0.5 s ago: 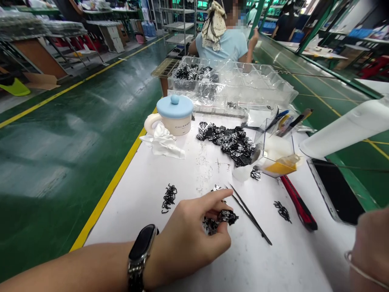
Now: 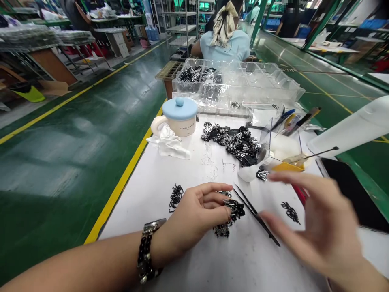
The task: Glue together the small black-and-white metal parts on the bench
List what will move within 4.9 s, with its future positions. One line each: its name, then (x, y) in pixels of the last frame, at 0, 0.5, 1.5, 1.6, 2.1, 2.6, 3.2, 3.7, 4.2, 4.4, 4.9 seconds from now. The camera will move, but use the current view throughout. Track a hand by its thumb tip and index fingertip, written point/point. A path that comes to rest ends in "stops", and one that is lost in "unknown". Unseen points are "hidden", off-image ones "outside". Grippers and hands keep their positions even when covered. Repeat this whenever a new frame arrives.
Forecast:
black-and-white metal flower assembly: (235, 210) (237, 213) (242, 214) (240, 215) (169, 141) (177, 148) (225, 203) (237, 215) (238, 219) (240, 224) (242, 234)
small thin black metal piece: hidden hidden hidden hidden hidden hidden (253, 197) (245, 207) (244, 211) hidden hidden
left hand: (234, 211)/(233, 190) (240, 214)/(237, 193) (242, 226)/(245, 189) (243, 227)/(242, 191) (176, 144)/(166, 138) (186, 152)/(175, 145) (230, 218)/(230, 193) (240, 224)/(244, 203) (240, 231)/(242, 208) (241, 236)/(244, 211) (238, 255)/(242, 222)
right hand: (265, 205)/(287, 171) (246, 219)/(248, 191) (254, 216)/(257, 181) (254, 216)/(251, 181) (187, 205)/(181, 206) (181, 201)/(178, 202) (263, 202)/(259, 205) (253, 210)/(249, 209) (252, 209)/(248, 214) (256, 214)/(250, 218) (245, 227)/(239, 221)

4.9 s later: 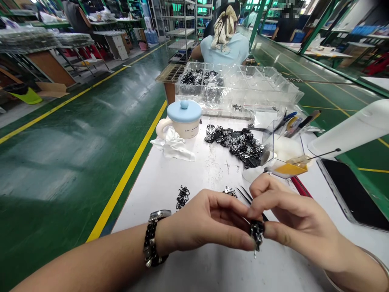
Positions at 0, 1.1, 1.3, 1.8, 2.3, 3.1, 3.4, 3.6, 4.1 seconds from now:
black-and-white metal flower assembly: (257, 233) (254, 219) (251, 216) (249, 212) (250, 214) (247, 207) (249, 209) (248, 209) (248, 204)
left hand: (255, 253)/(256, 221) (252, 225)/(261, 204) (252, 224)/(259, 204) (252, 220)/(253, 200) (257, 226)/(253, 205) (252, 213)/(247, 199) (254, 216)/(247, 200) (252, 215)/(248, 199) (249, 208)/(248, 194)
right hand: (259, 226)/(253, 220) (336, 215)/(333, 207) (309, 209)/(305, 208) (302, 206)/(303, 206) (279, 223)/(281, 229) (261, 212)/(259, 215) (259, 209)/(259, 221) (260, 209)/(259, 218) (261, 211)/(256, 180)

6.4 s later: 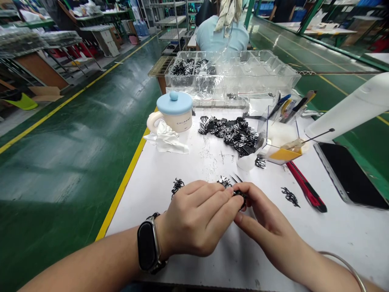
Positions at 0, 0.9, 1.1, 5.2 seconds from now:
black-and-white metal flower assembly: (241, 200) (237, 208) stops
left hand: (229, 213)/(244, 202) (244, 223)/(237, 210) (238, 217)/(236, 207) (235, 211)/(230, 203)
right hand: (232, 209)/(230, 193) (241, 206)/(249, 212) (238, 201)/(248, 210) (252, 164)/(265, 163)

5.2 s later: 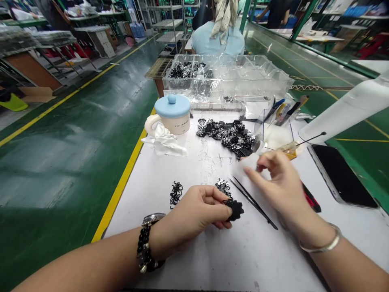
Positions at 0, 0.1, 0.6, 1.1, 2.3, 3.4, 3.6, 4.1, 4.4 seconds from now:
thin black applicator stick: (309, 140) (309, 140) (309, 138) (289, 185) (280, 200) (287, 197) (287, 197) (279, 199) (283, 196)
small white glue bottle: (249, 163) (239, 163) stops
right hand: (249, 166)/(262, 165) (239, 168)/(249, 162) (309, 137)/(317, 126) (307, 179)/(333, 158) (289, 199)/(309, 179) unknown

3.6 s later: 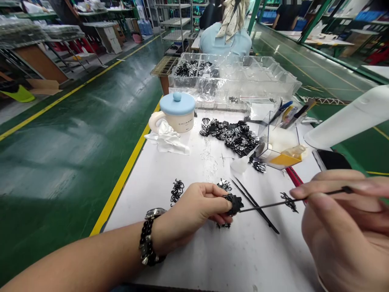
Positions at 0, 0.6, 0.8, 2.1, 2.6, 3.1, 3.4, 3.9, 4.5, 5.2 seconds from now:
black-and-white metal flower assembly: (233, 204) (235, 205) (235, 206) (235, 205) (237, 209) (239, 214) (239, 214) (238, 212) (237, 212) (235, 211)
thin black applicator stick: (295, 200) (287, 202) (290, 200) hidden (313, 144) stops
left hand: (234, 208)/(230, 204) (235, 209)/(232, 204) (234, 209)/(232, 205) (234, 210)/(230, 203) (238, 213)/(230, 204) (240, 220)/(232, 208) (242, 220)/(231, 208) (242, 216)/(233, 209) (239, 216)/(233, 208) (236, 213)/(231, 206)
right hand: (299, 192)/(346, 182) (296, 198)/(344, 187) (295, 195)/(351, 188) unknown

